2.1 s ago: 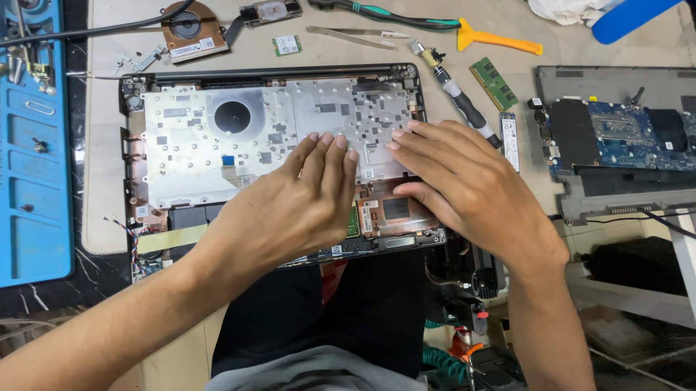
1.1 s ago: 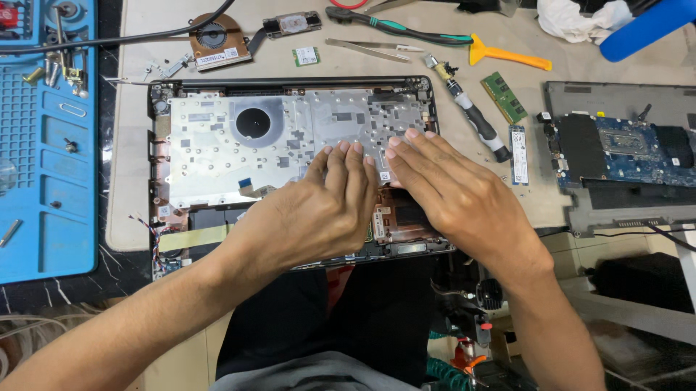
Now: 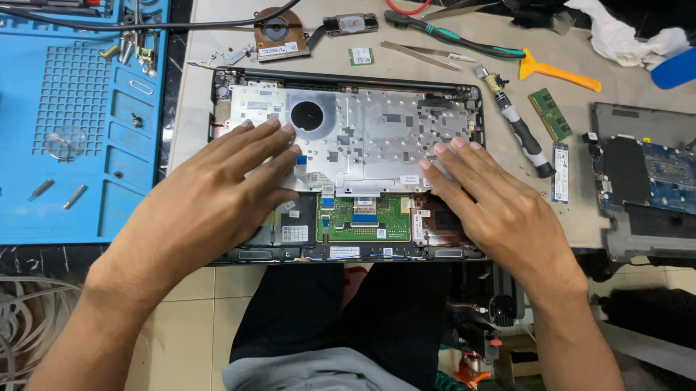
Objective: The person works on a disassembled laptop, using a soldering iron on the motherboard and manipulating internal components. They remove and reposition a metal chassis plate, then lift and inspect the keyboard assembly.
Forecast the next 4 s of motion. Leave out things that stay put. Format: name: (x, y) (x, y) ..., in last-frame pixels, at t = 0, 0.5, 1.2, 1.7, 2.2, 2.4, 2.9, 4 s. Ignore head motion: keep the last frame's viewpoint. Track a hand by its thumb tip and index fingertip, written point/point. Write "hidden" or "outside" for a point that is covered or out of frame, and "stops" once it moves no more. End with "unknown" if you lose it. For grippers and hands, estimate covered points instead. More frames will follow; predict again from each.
left hand: (296, 201)/(297, 153) (261, 192)/(300, 156) (262, 193)/(301, 156) (260, 196)/(303, 157) (267, 194)/(303, 153) (272, 196)/(303, 152) (273, 195)/(271, 146) (225, 100)/(214, 108)

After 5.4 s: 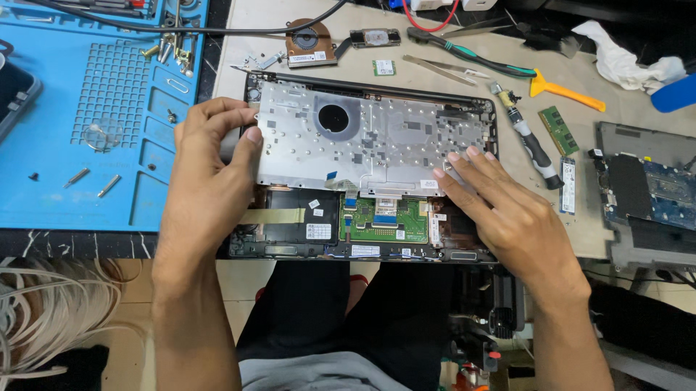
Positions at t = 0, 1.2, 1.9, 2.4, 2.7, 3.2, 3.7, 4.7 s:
left hand: (252, 131)/(262, 117) (303, 197)/(336, 157) (293, 201)/(342, 164) (298, 201)/(341, 163) (302, 194)/(339, 163) (299, 197)/(342, 164) (356, 225)/(365, 162) (367, 171)/(372, 155)
right hand: (479, 184)/(437, 174) (475, 185)/(440, 168) (494, 189)/(441, 170) (470, 186)/(440, 167) (475, 181)/(440, 166) (459, 189)/(458, 159) (461, 185)/(458, 157) (467, 170)/(459, 164)

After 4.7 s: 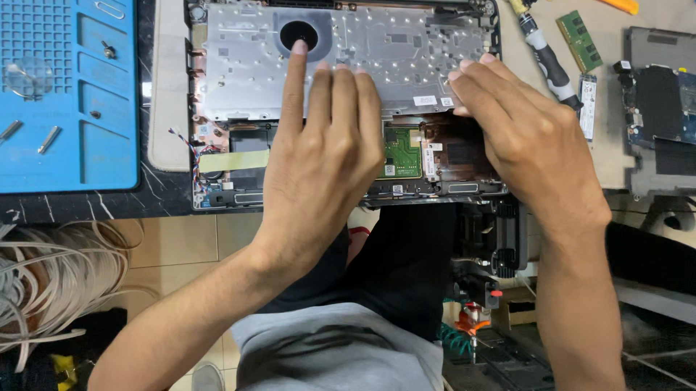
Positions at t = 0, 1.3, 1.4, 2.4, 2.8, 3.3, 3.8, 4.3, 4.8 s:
left hand: (346, 97)/(351, 76) (310, 120)/(287, 136) (302, 123)/(287, 139) (340, 184)/(320, 138) (332, 185)/(290, 136) (371, 212)/(289, 137) (374, 217)/(289, 135) (371, 214)/(285, 128) (364, 205)/(294, 137)
right hand: (468, 90)/(458, 82) (474, 92)/(459, 85) (471, 93)/(459, 85) (481, 89)/(460, 83) (474, 90)/(459, 86) (461, 92)/(454, 86) (486, 90)/(454, 82) (451, 115)/(446, 80) (448, 131)/(444, 82)

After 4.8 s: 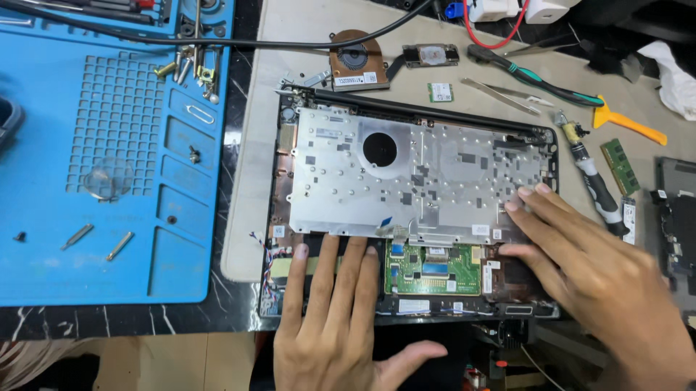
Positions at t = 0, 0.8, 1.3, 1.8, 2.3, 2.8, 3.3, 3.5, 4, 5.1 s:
left hand: (451, 349)/(371, 257) (458, 339)/(372, 245) (470, 343)/(375, 245) (467, 337)/(375, 242) (467, 335)/(375, 243) (469, 343)/(376, 248) (440, 351)/(381, 251) (433, 364)/(380, 260) (363, 218)/(307, 169) (313, 175)/(300, 142)
right hand: (509, 253)/(511, 209) (454, 258)/(493, 194) (455, 255)/(470, 193) (454, 251)/(470, 192) (457, 249)/(472, 193) (458, 249)/(474, 192) (456, 249)/(475, 192) (451, 249)/(482, 190) (435, 206)/(438, 170) (397, 143)/(376, 128)

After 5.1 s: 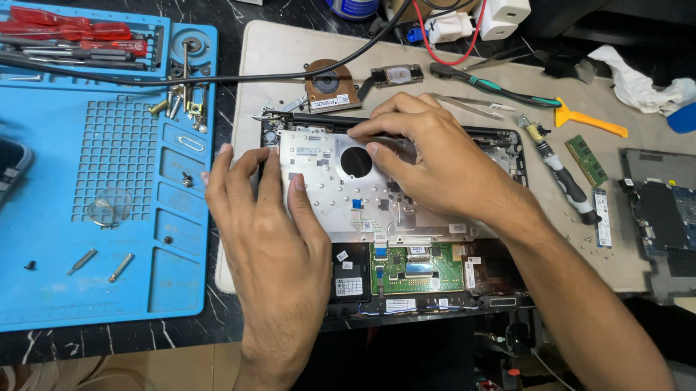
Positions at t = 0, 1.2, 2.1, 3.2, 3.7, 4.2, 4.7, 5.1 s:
laptop keyboard with silver metal backplate: (393, 187) (401, 184) (399, 184) (408, 185) (407, 185) (400, 184) stops
left hand: (290, 181)/(278, 153) (288, 175)/(274, 156) (289, 179)/(275, 169) (297, 175)/(278, 166) (294, 179)/(276, 163) (336, 214)/(329, 215) (405, 279)/(415, 281) (390, 287)/(401, 283)
right hand: (367, 148)/(349, 138) (359, 144)/(364, 144) (359, 153)/(383, 147) (406, 148)/(433, 159) (405, 149)/(413, 156) (402, 148)/(404, 152) (398, 151)/(398, 150) (397, 150)/(400, 149)

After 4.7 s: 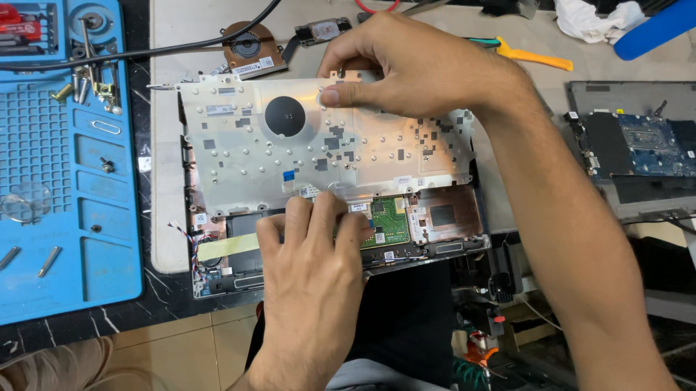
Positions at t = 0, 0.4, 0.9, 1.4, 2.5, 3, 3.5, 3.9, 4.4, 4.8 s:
laptop keyboard with silver metal backplate: (328, 140) (329, 139) (330, 138) (329, 138) (456, 52) (485, 138) (455, 131) (466, 157) (503, 214) (501, 179)
left hand: (348, 232)/(357, 232) (338, 243)/(348, 237) (357, 258)/(353, 233) (335, 230)/(332, 227) (462, 166)/(292, 21) unknown
right hand: (320, 101)/(325, 102) (319, 100)/(327, 101) (322, 97)/(328, 100) (319, 97)/(327, 99) (449, 19)/(414, 38) (410, 166)/(384, 153) (488, 95)/(420, 113) (451, 136)/(431, 205) (607, 189)/(391, 202) (518, 116)/(422, 259)

